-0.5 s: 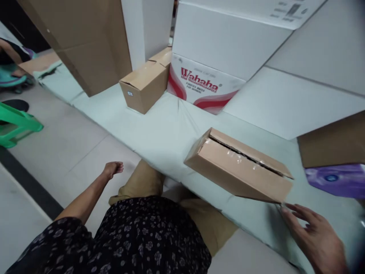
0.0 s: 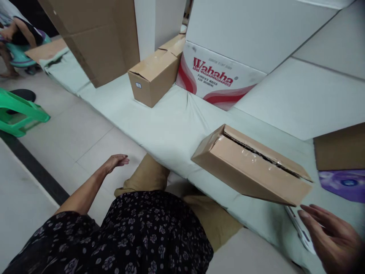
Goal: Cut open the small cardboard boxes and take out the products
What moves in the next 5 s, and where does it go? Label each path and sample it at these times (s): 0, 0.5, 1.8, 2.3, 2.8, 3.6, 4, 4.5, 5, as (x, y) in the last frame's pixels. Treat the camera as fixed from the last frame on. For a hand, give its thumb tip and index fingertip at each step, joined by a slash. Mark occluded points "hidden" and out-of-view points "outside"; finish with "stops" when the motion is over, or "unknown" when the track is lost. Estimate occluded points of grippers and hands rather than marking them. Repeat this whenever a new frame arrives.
left hand: (128, 153)/(128, 154) (188, 153)/(182, 154) (232, 170)/(242, 153) (224, 164)/(237, 148) (224, 164)/(237, 146) (223, 163)/(238, 147) (231, 192)/(250, 188) (237, 191)/(222, 192) (265, 210)/(240, 215)

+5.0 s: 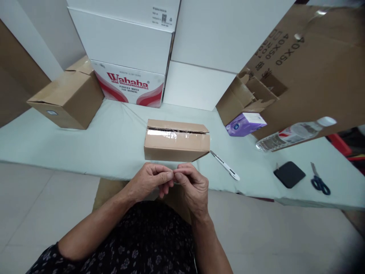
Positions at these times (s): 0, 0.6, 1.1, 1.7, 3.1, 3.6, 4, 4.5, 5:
left hand: (178, 172)/(173, 184) (182, 172)/(181, 173) (180, 151)/(178, 170) (186, 145)/(180, 155) (141, 134)/(142, 133) (150, 130)/(151, 125) (153, 134)/(150, 119) (151, 142)/(149, 139) (145, 150)/(148, 151)
right hand: (176, 171)/(174, 174) (182, 166)/(180, 176) (190, 154)/(185, 159) (185, 147)/(182, 149) (281, 205)/(278, 204) (303, 194)/(298, 217) (301, 202)/(296, 211) (208, 148)/(207, 144) (191, 133)/(186, 127)

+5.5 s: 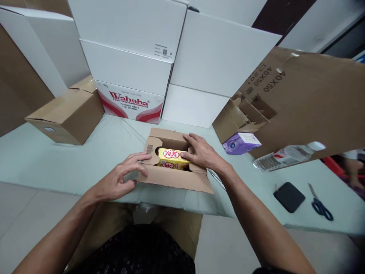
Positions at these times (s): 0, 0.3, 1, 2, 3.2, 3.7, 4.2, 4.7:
small brown cardboard box with slit tape: (174, 161) (175, 158) (179, 158) (179, 159) (177, 170) (186, 164) stops
yellow snack box: (172, 157) (172, 157) (172, 157) (172, 157) (190, 151) (200, 143) (207, 122) (206, 106)
left hand: (136, 178)/(144, 177) (155, 154)/(155, 158) (144, 147)/(150, 148) (156, 165)/(161, 154) (159, 173)/(160, 133) (173, 168)/(165, 109) (177, 144)/(168, 91) (188, 117)/(183, 90)
right hand: (181, 153)/(181, 137) (180, 154)/(182, 137) (208, 151)/(198, 138) (208, 161)/(201, 154) (206, 144)/(204, 135) (215, 120)/(203, 129) (248, 133)/(230, 118) (217, 123)/(220, 107)

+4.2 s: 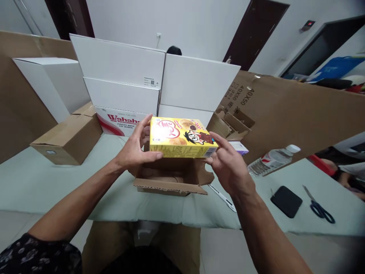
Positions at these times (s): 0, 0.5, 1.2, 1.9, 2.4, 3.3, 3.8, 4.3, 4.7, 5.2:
small brown cardboard box with slit tape: (170, 177) (170, 177) (170, 177) (170, 177) (170, 177) (164, 170) (165, 173) (218, 174) (259, 176) (254, 170)
yellow snack box: (181, 137) (183, 124) (182, 124) (182, 137) (185, 159) hidden hidden (136, 172) (161, 185) (167, 183)
left hand: (164, 156)/(154, 113) (172, 133)/(167, 111) (169, 133)/(166, 114) (167, 148)/(158, 124) (161, 174)/(153, 140) unknown
right hand: (216, 143)/(206, 132) (196, 136)/(199, 123) (193, 137)/(197, 124) (196, 154)/(200, 139) (201, 184)/(214, 160) (198, 175)/(197, 171) (198, 177)/(194, 174) unknown

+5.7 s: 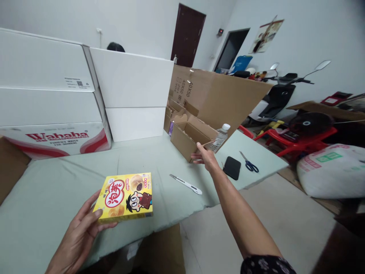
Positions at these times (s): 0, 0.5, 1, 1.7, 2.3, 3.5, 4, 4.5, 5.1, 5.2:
small brown cardboard box with slit tape: (191, 139) (187, 131) (182, 125) stops
white utility knife: (187, 184) (187, 184) (187, 184) (187, 184) (187, 184) (187, 184) (187, 184) (178, 178) (182, 165) (166, 162)
yellow snack box: (125, 196) (137, 201) (146, 194) (196, 149) (191, 144) (189, 138) stops
small taped brown cardboard box: (10, 167) (10, 167) (10, 167) (10, 167) (10, 167) outside outside outside (108, 191) (113, 189)
left hand: (107, 206)/(104, 191) (117, 208)/(114, 191) (130, 200)/(124, 182) (155, 197)/(152, 179) (121, 213)/(124, 208) unknown
right hand: (195, 142)/(196, 147) (189, 137)/(188, 140) unknown

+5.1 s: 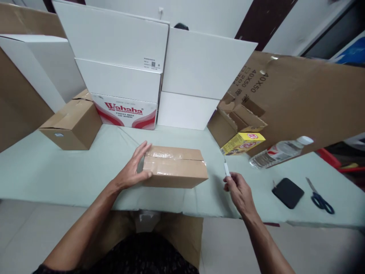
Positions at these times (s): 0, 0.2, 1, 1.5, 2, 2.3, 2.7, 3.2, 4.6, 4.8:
white utility knife: (226, 168) (214, 159) (180, 154) (159, 153) (158, 155) (169, 156) (174, 155) (175, 156) (216, 163) (231, 165)
small taped brown cardboard box: (174, 167) (173, 167) (169, 163) (162, 163) (159, 164) (164, 164) (168, 163) (172, 163) (177, 165) (176, 165)
left hand: (153, 172)/(152, 145) (154, 163)/(146, 142) (149, 165)/(149, 143) (148, 164)/(149, 143) (147, 164)/(149, 144) (147, 164)/(149, 145) (147, 163)/(148, 146) (165, 175)/(165, 155) (161, 175)/(163, 158) (160, 174)/(162, 158)
right hand: (224, 175)/(223, 175) (214, 166)/(210, 169) (188, 155)/(190, 163) (171, 154)/(172, 157) (172, 155)/(171, 157) (184, 156)/(182, 159) (191, 154)/(186, 157) (191, 156)/(186, 157) (222, 162)/(222, 165) (236, 167)/(231, 170)

